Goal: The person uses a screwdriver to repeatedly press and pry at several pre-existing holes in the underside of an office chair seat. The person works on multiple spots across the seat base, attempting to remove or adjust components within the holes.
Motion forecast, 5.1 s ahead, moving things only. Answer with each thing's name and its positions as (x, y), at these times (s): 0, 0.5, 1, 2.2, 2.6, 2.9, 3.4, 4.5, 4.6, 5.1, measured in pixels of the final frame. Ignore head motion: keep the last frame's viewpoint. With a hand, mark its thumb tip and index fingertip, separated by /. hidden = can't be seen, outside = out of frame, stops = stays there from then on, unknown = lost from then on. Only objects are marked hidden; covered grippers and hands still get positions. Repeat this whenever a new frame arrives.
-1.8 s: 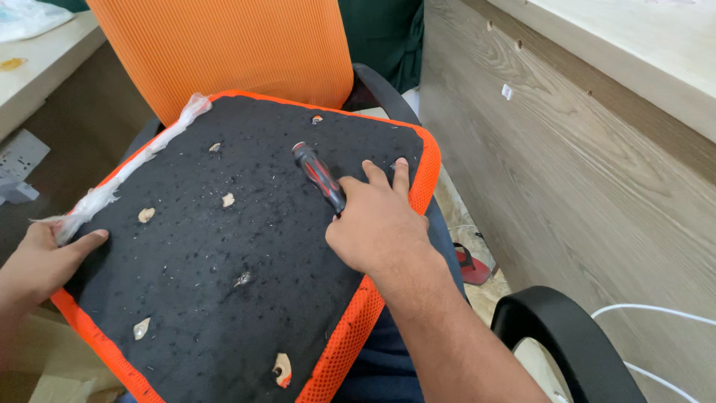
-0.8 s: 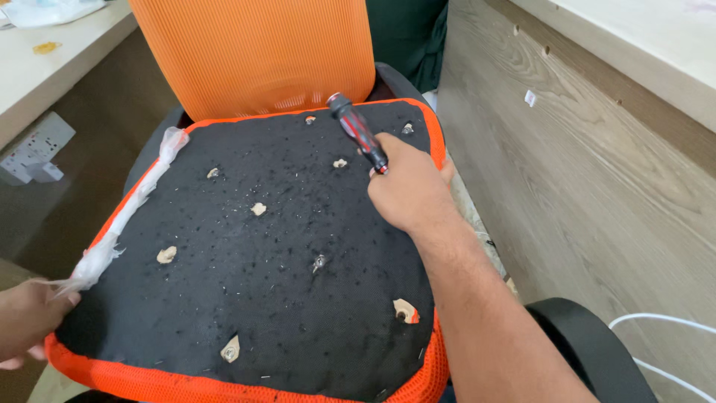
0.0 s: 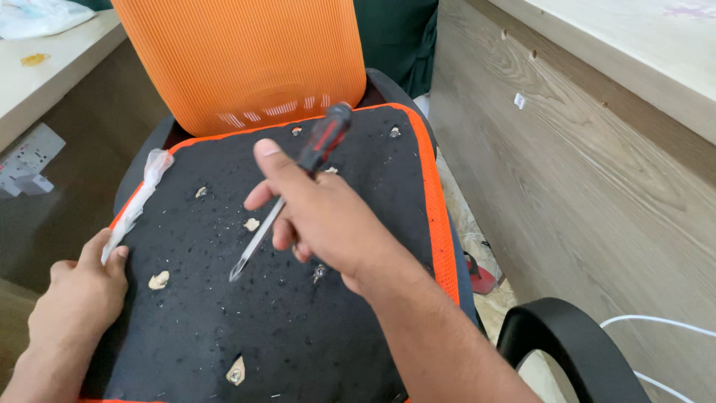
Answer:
red and black screwdriver: (302, 174) (283, 199) (268, 211) (331, 185) (365, 175) (386, 187) (393, 161) (367, 132) (367, 133) (422, 136)
left hand: (120, 250)/(99, 233) (185, 296)/(194, 257) (193, 284)/(205, 272) (236, 342)/(239, 272) (247, 292)/(245, 243) (142, 248)/(106, 226) (128, 263)/(91, 239) (351, 253)/(344, 241) (350, 256)/(343, 243) (343, 254)/(338, 246)
right hand: (269, 147)/(256, 212) (241, 209)/(276, 249) (240, 229)/(274, 258) (314, 199)/(334, 217) (348, 183)/(362, 199) (373, 205)/(401, 190) (384, 179)/(409, 161) (355, 133)/(360, 170) (354, 136)/(364, 173) (404, 137)/(414, 175)

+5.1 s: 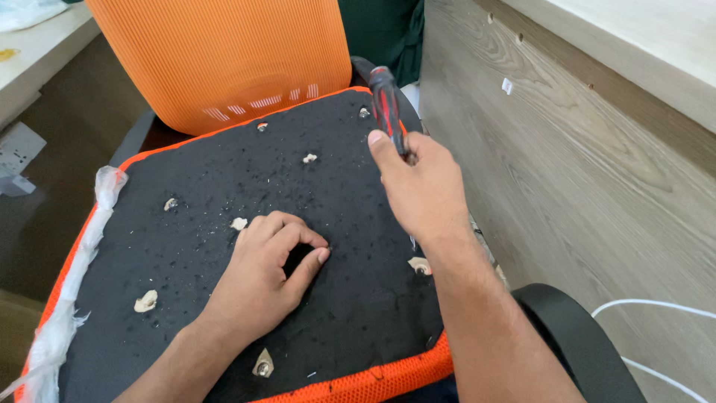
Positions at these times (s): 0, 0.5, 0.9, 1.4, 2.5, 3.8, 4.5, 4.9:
red and black screwdriver: (395, 134) (367, 118) (329, 149) (313, 163) (290, 165) (285, 169) (289, 173) (281, 174)
left hand: (323, 258)/(318, 250) (319, 251)/(315, 245) (322, 255)/(318, 247) (321, 250)/(315, 244) (325, 246)/(317, 244) (322, 249)/(306, 246) (324, 250)/(304, 248) (322, 251)/(302, 250)
right hand: (377, 136)/(390, 174) (352, 126)/(352, 153) (310, 162)/(314, 175) (298, 182)/(302, 189) (305, 187)/(285, 176) (303, 209)/(301, 209) (300, 214)/(302, 211) (298, 221)/(296, 215)

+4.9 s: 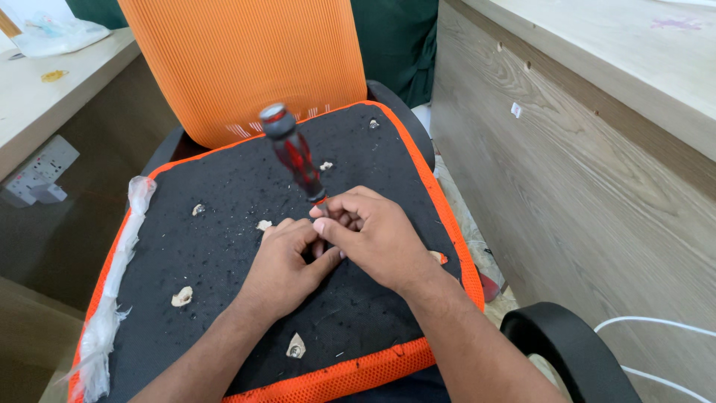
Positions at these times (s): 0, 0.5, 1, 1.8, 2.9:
red and black screwdriver: (308, 179) (312, 179) (310, 176) (331, 186) (342, 165)
right hand: (322, 224)/(320, 218) (331, 223)/(325, 218) (309, 205)/(314, 181) (315, 217)/(319, 191) (340, 204)/(332, 199)

